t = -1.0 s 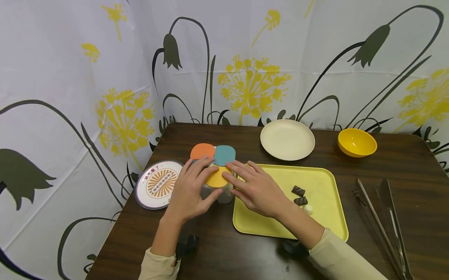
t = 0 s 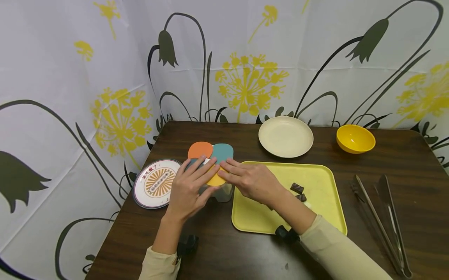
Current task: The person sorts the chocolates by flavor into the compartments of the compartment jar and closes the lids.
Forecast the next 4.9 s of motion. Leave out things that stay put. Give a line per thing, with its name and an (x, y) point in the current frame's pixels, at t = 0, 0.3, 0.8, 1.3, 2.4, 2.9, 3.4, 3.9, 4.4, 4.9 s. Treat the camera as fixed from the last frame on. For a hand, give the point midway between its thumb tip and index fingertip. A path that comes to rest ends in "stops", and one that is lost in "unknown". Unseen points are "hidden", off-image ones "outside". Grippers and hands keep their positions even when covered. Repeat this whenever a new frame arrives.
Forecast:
yellow jar lid: (216, 176) (217, 176) (216, 172) (215, 166) (213, 161) stops
metal tongs: (386, 219) (386, 219) (386, 219) (386, 219) (386, 219) (386, 219) (389, 217) (391, 215) (367, 201) (333, 198)
left hand: (211, 176) (210, 175) (210, 171) (209, 166) (207, 161) stops
right hand: (216, 175) (216, 175) (216, 171) (218, 166) (363, 188) (374, 205) (371, 208) (373, 205) (347, 196) (315, 196)

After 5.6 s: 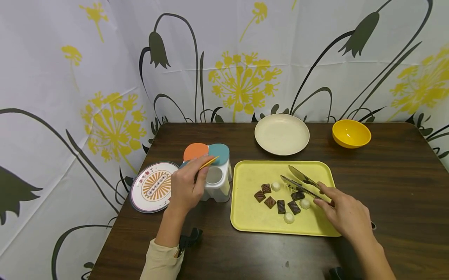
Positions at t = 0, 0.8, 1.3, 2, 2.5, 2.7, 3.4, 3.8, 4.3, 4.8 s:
metal tongs: (318, 192) (319, 192) (318, 188) (317, 193) (317, 189) (313, 185) (257, 178) (241, 178) stops
dark chocolate piece: (295, 185) (299, 179) (297, 175) (296, 181) (294, 176) (291, 172) (233, 171) (216, 169) (214, 169) hidden
left hand: (202, 162) (202, 162) (202, 162) (202, 162) (202, 162) (201, 161) (196, 159) stops
right hand: (306, 190) (308, 192) (308, 189) (306, 192) (306, 189) (303, 186) (255, 181) (235, 180) stops

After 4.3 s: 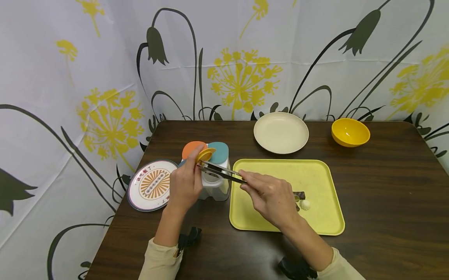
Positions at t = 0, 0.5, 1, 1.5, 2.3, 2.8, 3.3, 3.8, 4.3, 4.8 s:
metal tongs: (237, 177) (238, 178) (251, 179) (314, 180) (325, 196) (330, 199) (332, 199) (331, 196) (327, 192) (300, 179)
dark chocolate piece: (300, 195) (300, 195) (300, 195) (300, 195) (300, 195) (302, 192) (303, 189) (305, 182) (296, 175) (265, 167)
right hand: (231, 179) (232, 179) (245, 181) (306, 184) (319, 197) (323, 201) (327, 202) (328, 199) (323, 195) (296, 184)

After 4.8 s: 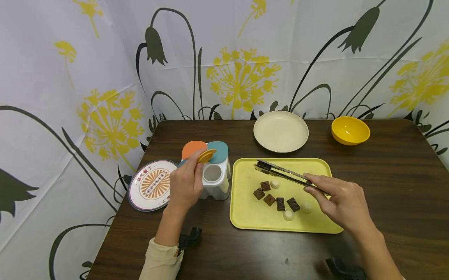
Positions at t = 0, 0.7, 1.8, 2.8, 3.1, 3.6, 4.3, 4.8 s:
metal tongs: (300, 178) (250, 177) (246, 176) (277, 178) (304, 187) (324, 205) (325, 209) (324, 203)
dark chocolate piece: (265, 166) (217, 168) hidden hidden hidden hidden hidden hidden
dark chocolate piece: (293, 205) (293, 205) (293, 205) (293, 205) (293, 205) (293, 205) (293, 205) (292, 195)
right hand: (295, 183) (249, 180) (243, 179) (275, 181) (299, 191) (319, 209) (322, 212) (319, 206)

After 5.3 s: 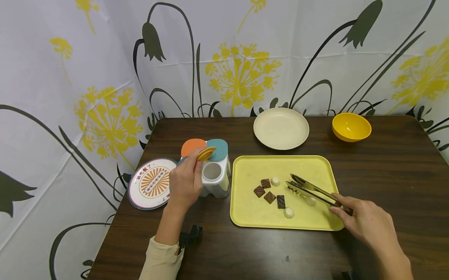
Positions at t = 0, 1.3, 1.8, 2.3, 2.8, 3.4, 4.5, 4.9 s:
metal tongs: (326, 198) (325, 186) (313, 176) (267, 178) (249, 181) (247, 180) (310, 197) (311, 202)
dark chocolate piece: (296, 184) (296, 168) (277, 159) (229, 168) (211, 171) hidden hidden hidden
right hand: (320, 200) (322, 191) (309, 181) (266, 180) (244, 184) (243, 183) (305, 199) (306, 204)

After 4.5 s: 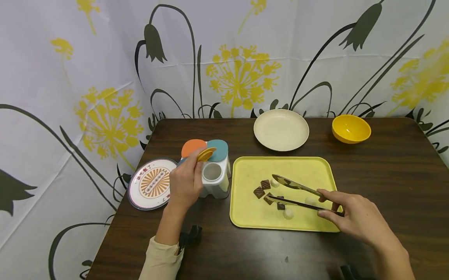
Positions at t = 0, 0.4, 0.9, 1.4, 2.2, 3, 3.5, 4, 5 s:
metal tongs: (310, 198) (311, 203) (316, 200) (317, 198) (317, 196) (316, 185) (284, 180) (255, 175) (257, 174)
dark chocolate piece: (281, 204) (281, 204) (284, 193) (284, 189) (286, 183) (281, 170) (244, 168) (215, 168) hidden
right hand: (305, 200) (306, 205) (310, 202) (310, 201) (311, 199) (313, 190) (280, 182) (253, 177) (253, 176)

